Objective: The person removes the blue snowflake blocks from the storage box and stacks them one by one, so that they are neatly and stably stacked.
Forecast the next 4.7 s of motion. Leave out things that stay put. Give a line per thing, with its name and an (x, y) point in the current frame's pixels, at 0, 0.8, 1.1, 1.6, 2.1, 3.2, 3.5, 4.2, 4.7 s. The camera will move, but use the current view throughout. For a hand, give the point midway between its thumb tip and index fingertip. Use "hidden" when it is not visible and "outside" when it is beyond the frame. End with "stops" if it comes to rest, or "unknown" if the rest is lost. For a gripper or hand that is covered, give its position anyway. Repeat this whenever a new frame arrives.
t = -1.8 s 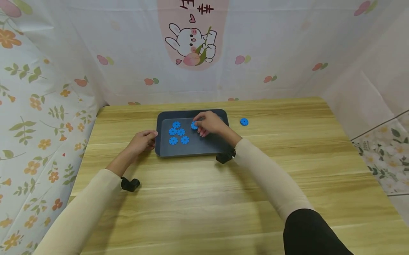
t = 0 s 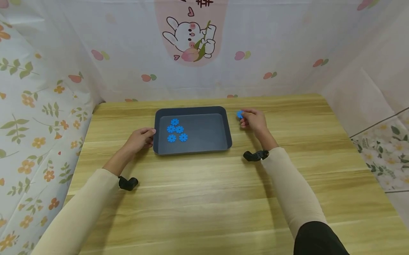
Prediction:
right hand: (244, 111) (247, 114) (248, 114) (248, 115) (249, 110) (206, 114) (195, 123) (184, 135) (184, 137)

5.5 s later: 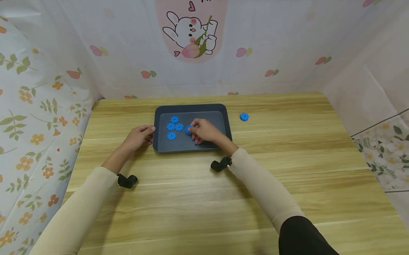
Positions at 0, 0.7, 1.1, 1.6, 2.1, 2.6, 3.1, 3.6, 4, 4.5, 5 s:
blue snowflake block: (189, 130) (228, 111) (244, 111) (245, 115) stops
right hand: (191, 130) (230, 108) (247, 107) (249, 111) (248, 111) (249, 112) (249, 112) (239, 104) (220, 105) (201, 113) (189, 119)

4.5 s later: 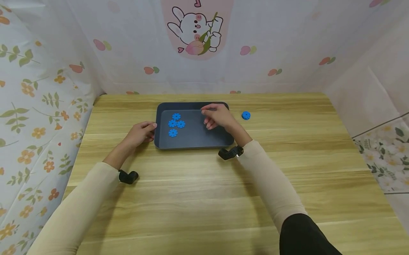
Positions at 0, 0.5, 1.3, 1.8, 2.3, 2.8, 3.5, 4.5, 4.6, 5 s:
blue snowflake block: (181, 124) (181, 124) (181, 124) (181, 124) (184, 123) (198, 118) (228, 110) (247, 113) stops
right hand: (203, 111) (191, 116) (182, 122) (183, 125) (185, 123) (198, 115) (231, 107) (250, 109) stops

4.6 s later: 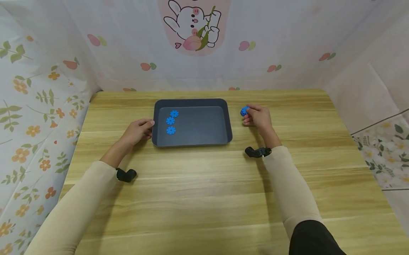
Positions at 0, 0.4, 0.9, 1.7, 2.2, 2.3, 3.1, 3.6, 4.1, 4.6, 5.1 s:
right hand: (249, 106) (249, 107) (250, 108) (246, 110) (246, 110) (247, 109) (226, 96) (206, 99) (190, 106) (180, 109) (176, 110)

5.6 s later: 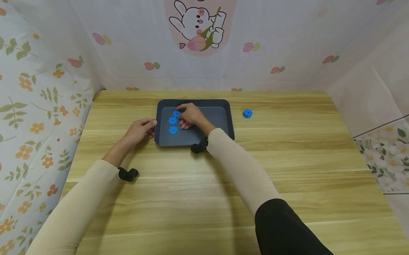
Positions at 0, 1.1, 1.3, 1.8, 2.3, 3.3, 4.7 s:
blue snowflake block: (177, 114) (184, 115) (187, 116) (199, 117) (210, 116) (237, 111) (249, 111)
right hand: (178, 112) (185, 114) (188, 114) (200, 115) (211, 113) (240, 107) (252, 108)

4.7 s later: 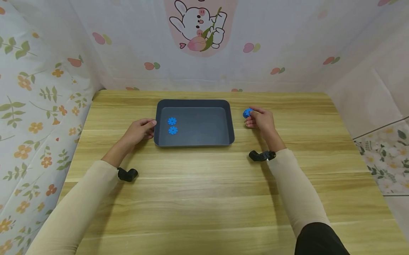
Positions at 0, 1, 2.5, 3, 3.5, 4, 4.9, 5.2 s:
right hand: (252, 109) (253, 104) (198, 111) (186, 119) (175, 127) (174, 130) (177, 129) (180, 125)

